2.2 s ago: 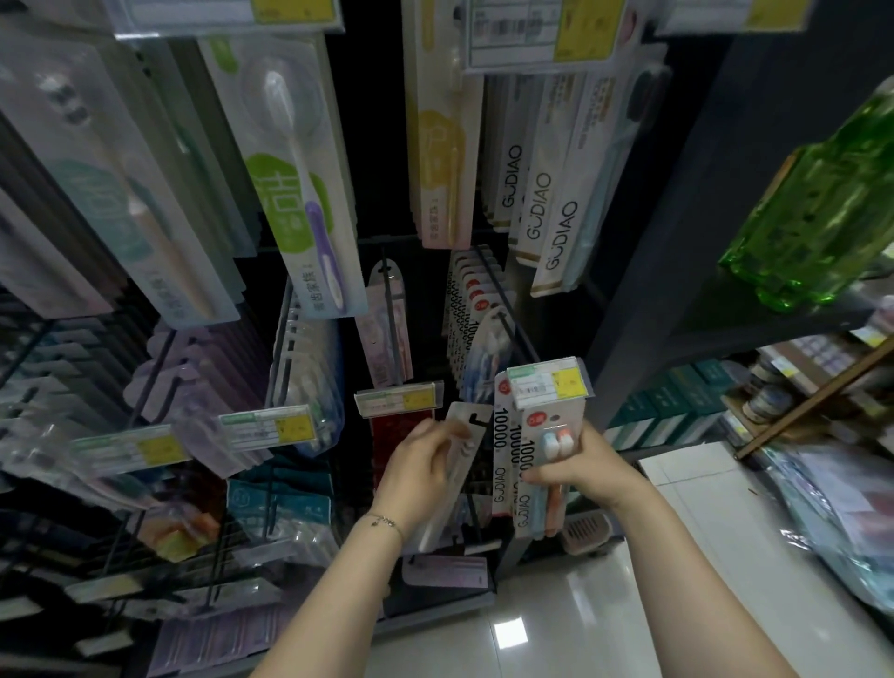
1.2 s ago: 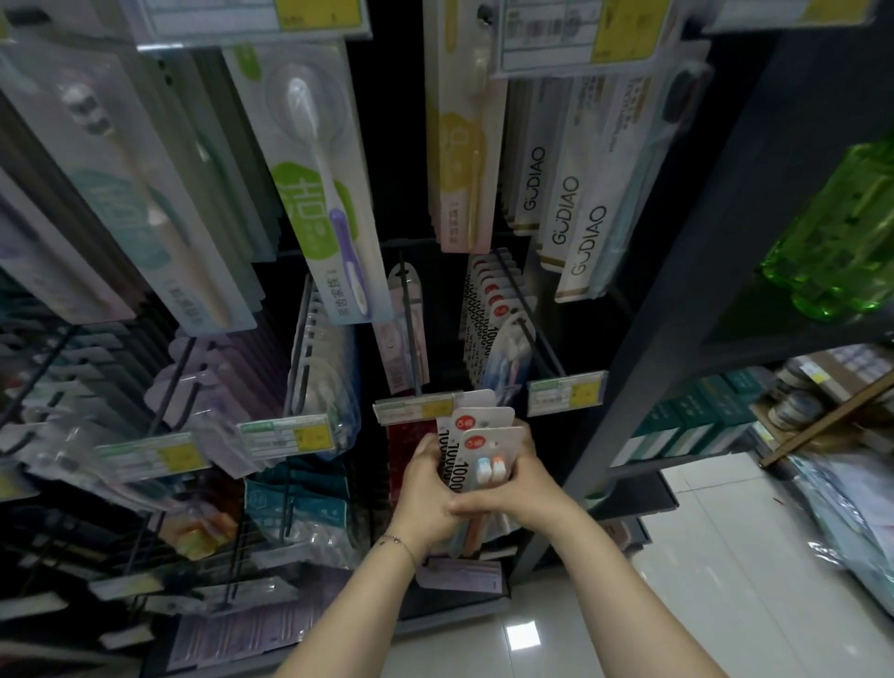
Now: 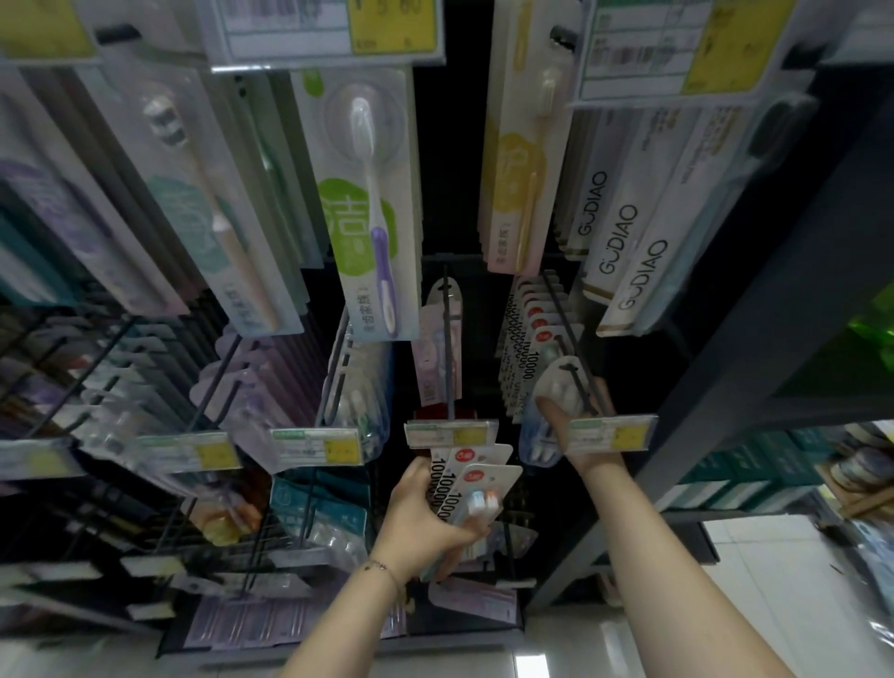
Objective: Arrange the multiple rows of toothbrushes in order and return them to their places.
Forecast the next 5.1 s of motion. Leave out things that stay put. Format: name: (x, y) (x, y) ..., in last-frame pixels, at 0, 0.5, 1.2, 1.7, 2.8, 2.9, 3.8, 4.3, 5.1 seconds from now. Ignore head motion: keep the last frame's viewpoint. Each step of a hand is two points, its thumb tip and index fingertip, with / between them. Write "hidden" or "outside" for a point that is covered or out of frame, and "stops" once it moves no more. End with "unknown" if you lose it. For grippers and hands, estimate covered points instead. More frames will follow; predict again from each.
GUDIAO twin toothbrush pack, blue and orange: (471, 510) (466, 534) (424, 534) (409, 535) (480, 544) (492, 546) (583, 492) (584, 493) (592, 492)
GUDIAO twin toothbrush pack, green and beige: (455, 489) (448, 508) (406, 507) (391, 510) (472, 495) (483, 497) hidden hidden hidden
GUDIAO twin toothbrush pack with red sticker: (440, 482) (432, 493) (389, 493) (374, 493) (454, 484) (465, 486) (561, 449) (561, 448) (565, 443)
blue oval twin toothbrush pack: (550, 410) (564, 469) (481, 464) (460, 460) (454, 416) stops
left hand: (491, 517)/(466, 464) (481, 548)/(449, 494) (443, 542)/(409, 486) (432, 544)/(395, 487) (498, 544)/(480, 500) (510, 542)/(493, 500) (570, 497)/(553, 448) (569, 486)/(553, 440) (572, 482)/(556, 434)
right hand: (543, 392)/(573, 379) (566, 450)/(570, 428) (454, 458)/(470, 412) (436, 450)/(462, 392) (442, 580)/(477, 491) (445, 573)/(484, 489) (545, 499)/(571, 460) (551, 499)/(557, 463) (555, 488)/(560, 461)

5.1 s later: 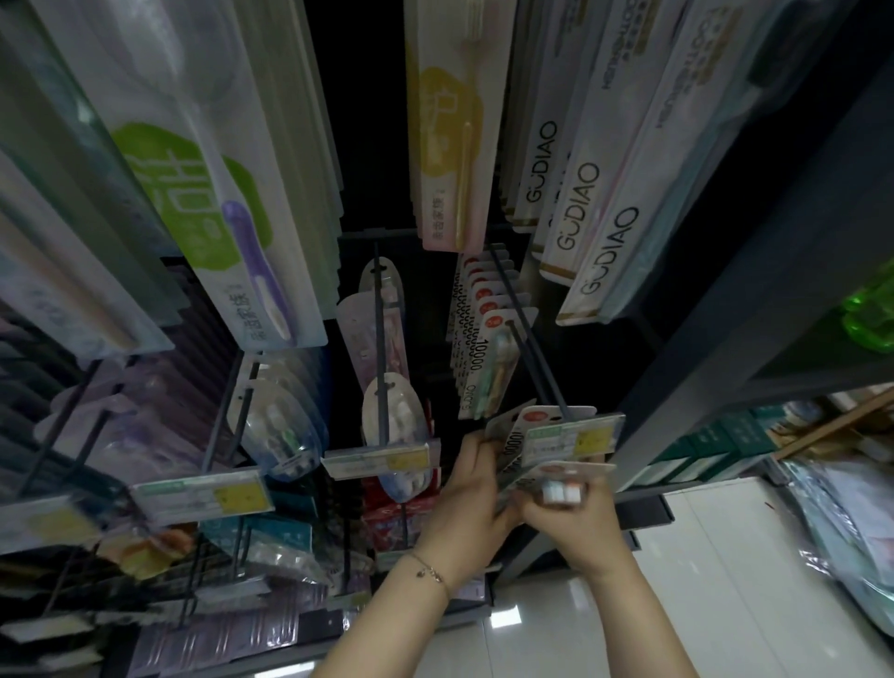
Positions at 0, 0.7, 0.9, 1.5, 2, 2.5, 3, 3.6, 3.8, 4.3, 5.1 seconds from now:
GUDIAO twin toothbrush pack, blue and orange: (555, 496) (566, 490) (563, 493) (554, 508) (555, 516) (569, 542) (573, 542) (580, 540) (570, 522) (572, 510) (578, 538)
GUDIAO twin toothbrush pack with red sticker: (524, 443) (538, 445) (535, 447) (529, 461) (530, 466) (536, 464) (531, 466) (532, 463) (535, 470) (528, 461) (525, 428)
single pink toothbrush in pale pack with teal label: hidden hidden hidden (501, 410) (503, 448) (506, 488) (510, 530) (509, 528) (499, 527) (494, 501) (487, 464)
left hand: (533, 486)/(514, 432) (551, 505)/(523, 445) (551, 520)/(533, 458) (520, 431)/(517, 441) (524, 406)/(515, 404) (546, 391)/(528, 395) (532, 407)/(526, 394) (530, 407)/(525, 395) (539, 408)/(530, 408) (529, 397)/(524, 417) (515, 411)/(513, 402)
right hand: (514, 497)/(519, 467) (527, 513)/(553, 441) (529, 517)/(555, 442) (523, 523)/(545, 455) (526, 517)/(546, 458) (552, 528)/(560, 457) (551, 522)/(555, 464) (558, 511)/(556, 465) (549, 503)/(555, 483) (544, 493)/(564, 461) (565, 500)/(595, 489)

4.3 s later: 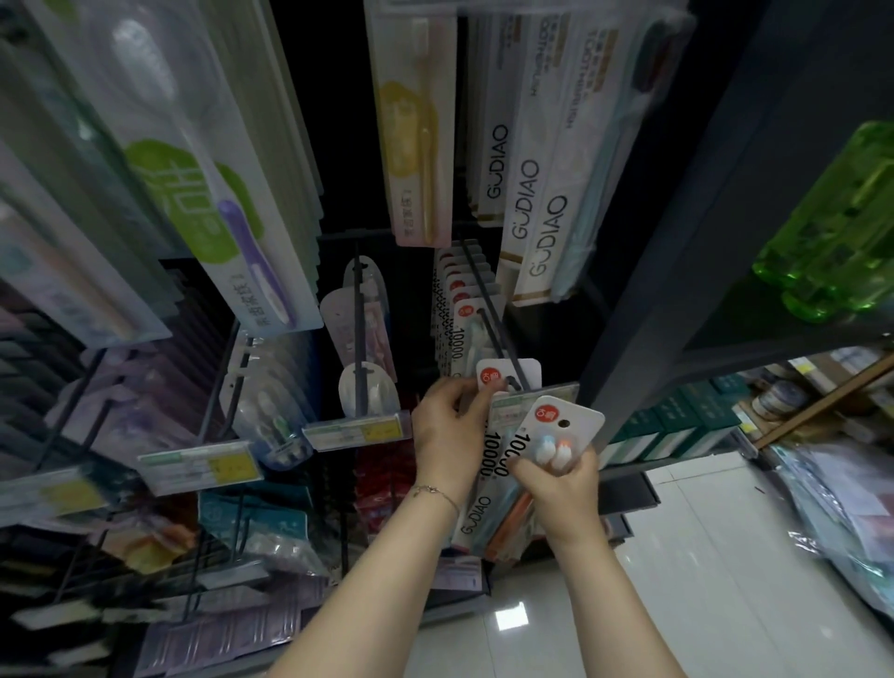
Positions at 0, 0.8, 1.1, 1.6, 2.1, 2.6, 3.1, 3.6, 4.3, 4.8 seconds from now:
GUDIAO twin toothbrush pack, blue and orange: (538, 475) (545, 505) (546, 512) (519, 539) (489, 546) (495, 521) (500, 480) (508, 469) (469, 390) (466, 391)
GUDIAO twin toothbrush pack, green and beige: hidden (519, 481) (516, 485) (477, 509) (445, 529) (412, 510) (413, 513) (417, 512) (399, 517) (430, 500)
GUDIAO twin toothbrush pack with red sticker: (497, 433) (494, 403) (491, 404) (486, 403) (486, 403) (486, 403) (486, 403) (486, 403) hidden hidden
single pink toothbrush in pale pack with teal label: (467, 470) (462, 439) (452, 450) (439, 482) (430, 472) (384, 490) (387, 482) (389, 475) hidden hidden
left hand: (497, 376)/(494, 395) (486, 389)/(484, 381) (481, 436)/(474, 420) (477, 493)/(460, 457) (436, 479)/(443, 486) (394, 462)/(402, 469) (396, 462)/(406, 467) (401, 465)/(407, 473) (385, 472)/(389, 482) (419, 457)/(425, 460)
right hand: (512, 461)/(530, 432) (533, 468)/(559, 456) (536, 472)/(560, 469) (506, 503)/(514, 485) (483, 512)/(495, 482) (473, 469)/(509, 428) (502, 429)/(519, 396) (504, 423)/(549, 370) (453, 369)/(533, 352) (488, 438)/(475, 438)

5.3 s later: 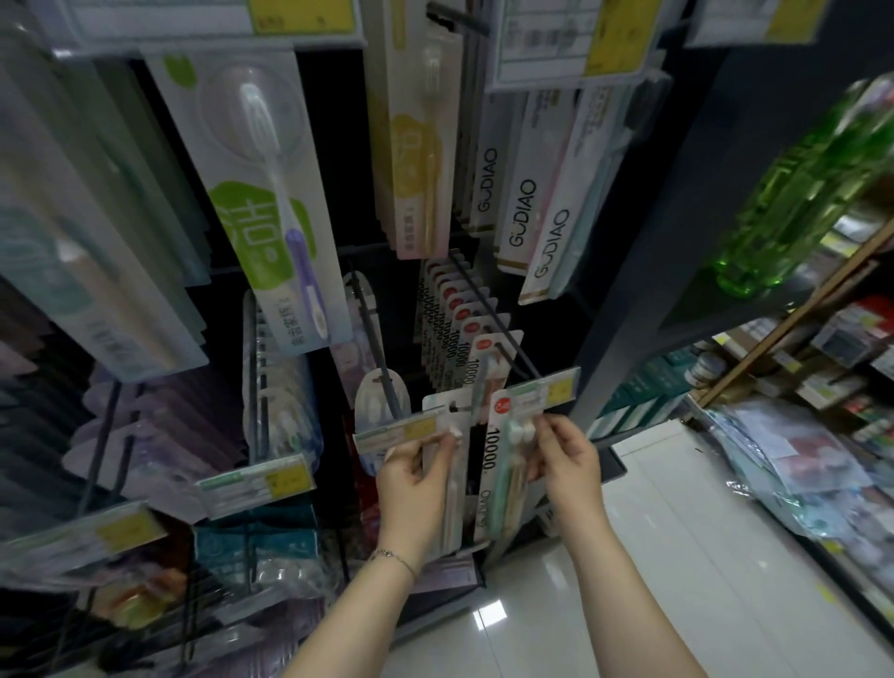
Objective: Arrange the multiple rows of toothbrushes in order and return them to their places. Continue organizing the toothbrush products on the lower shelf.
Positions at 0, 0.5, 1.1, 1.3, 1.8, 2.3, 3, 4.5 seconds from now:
GUDIAO twin toothbrush pack, green and beige: (506, 468) (518, 451) (516, 453) (520, 452) (545, 461) (525, 457) (487, 397) (487, 413)
single pink toothbrush in pale pack with teal label: (448, 472) (431, 474) (428, 475) (428, 477) (432, 483) (436, 485) (425, 484) (395, 526)
left hand: (455, 432)/(459, 432) (446, 443)/(440, 432) (438, 448)/(433, 440) (436, 452)/(429, 442) (441, 457)/(434, 451) (446, 459)/(440, 453) (438, 457)/(431, 450) (376, 527)/(372, 517)
right hand: (537, 420)/(524, 423) (544, 402)/(531, 397) (548, 406)/(534, 407) (544, 400)/(529, 395) (555, 409)/(540, 398) (547, 412)/(535, 403) (535, 370)/(523, 362) (405, 501)/(405, 508)

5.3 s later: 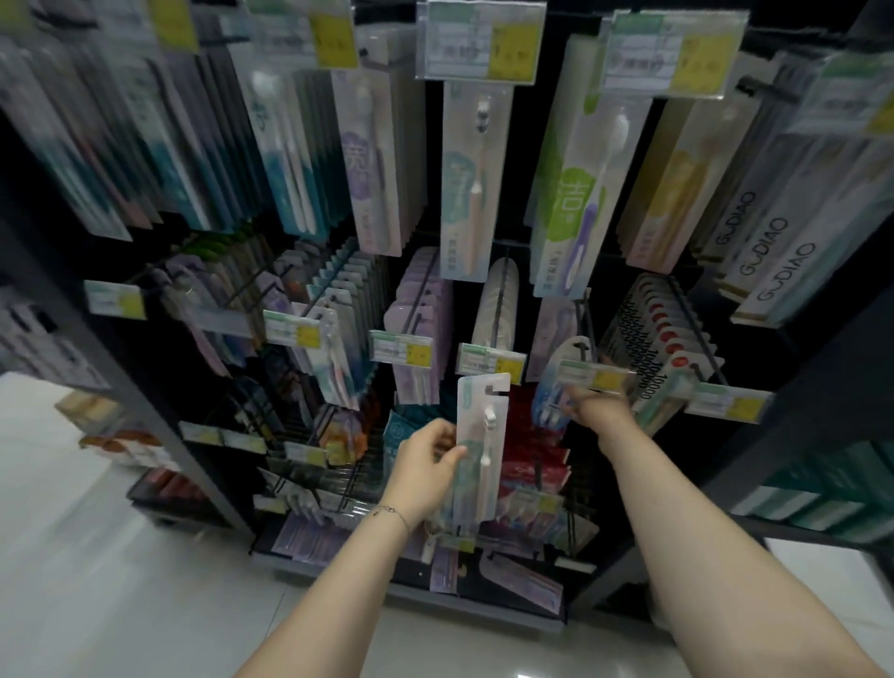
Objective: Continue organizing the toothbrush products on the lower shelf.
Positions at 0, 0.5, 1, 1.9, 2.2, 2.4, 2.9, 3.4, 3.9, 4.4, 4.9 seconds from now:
single pink toothbrush in pale pack with teal label: (481, 447) (472, 437) (454, 420) (409, 419) (409, 412) (415, 397) (425, 296) (465, 209) (465, 198) (470, 186) (470, 186)
blue oval twin toothbrush pack: (559, 384) (557, 405) (553, 436) (484, 419) (481, 409) (481, 391) (491, 389) (486, 370) stops
left hand: (461, 443)/(459, 444) (451, 429)/(454, 427) (435, 412)/(436, 411) (389, 408)/(395, 405) (390, 402)/(396, 398) (395, 387)/(400, 383) (401, 275)/(408, 264) (441, 165)/(456, 141) (441, 170)/(455, 159) (425, 269)/(420, 256) (357, 350)/(348, 346)
right hand: (572, 371)/(583, 356) (572, 385)/(571, 382) (567, 407)/(567, 408) (500, 383)/(498, 377) (503, 394)/(491, 381) (501, 386)/(492, 376) (494, 398)/(500, 394) (488, 404)/(493, 403) (497, 380)/(511, 402) (497, 346)/(511, 351) (402, 359)/(420, 358)

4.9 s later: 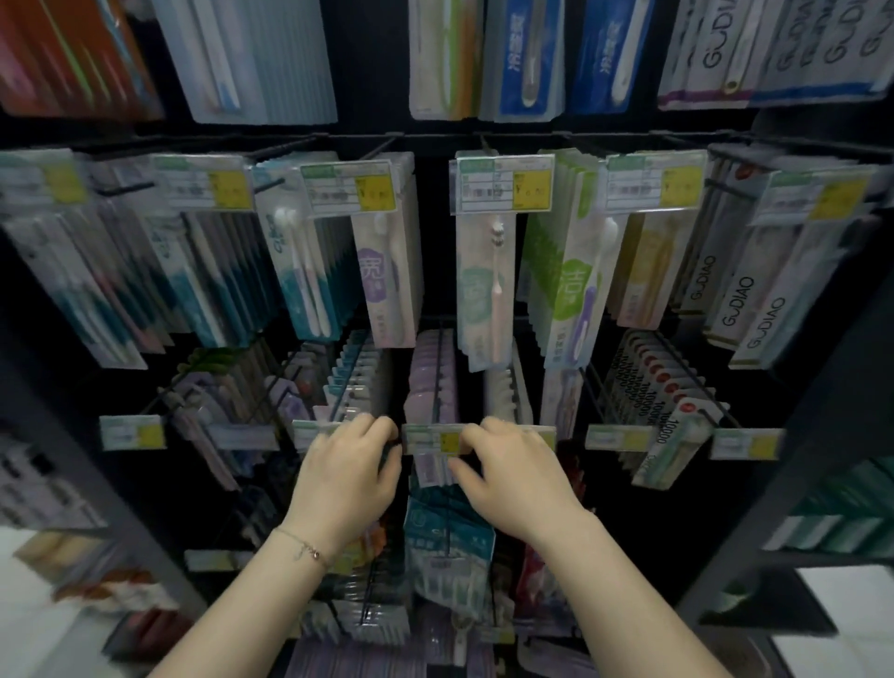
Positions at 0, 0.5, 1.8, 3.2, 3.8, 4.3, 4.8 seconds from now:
Cnice white and teal twin toothbrush pack: (350, 456) (350, 456) (350, 456) (342, 462) (332, 473) (309, 500) (268, 503)
left hand: (396, 447)/(387, 444) (328, 473)/(322, 470) (272, 503)/(263, 504) (321, 457)/(330, 465) (313, 459)/(323, 470) (294, 491)/(306, 489) (249, 495)/(262, 499)
right hand: (448, 451)/(462, 446) (365, 455)/(377, 448) (304, 493)/(322, 489) (371, 463)/(347, 458) (356, 466)/(339, 481) (330, 490)/(319, 500) (296, 500)/(272, 504)

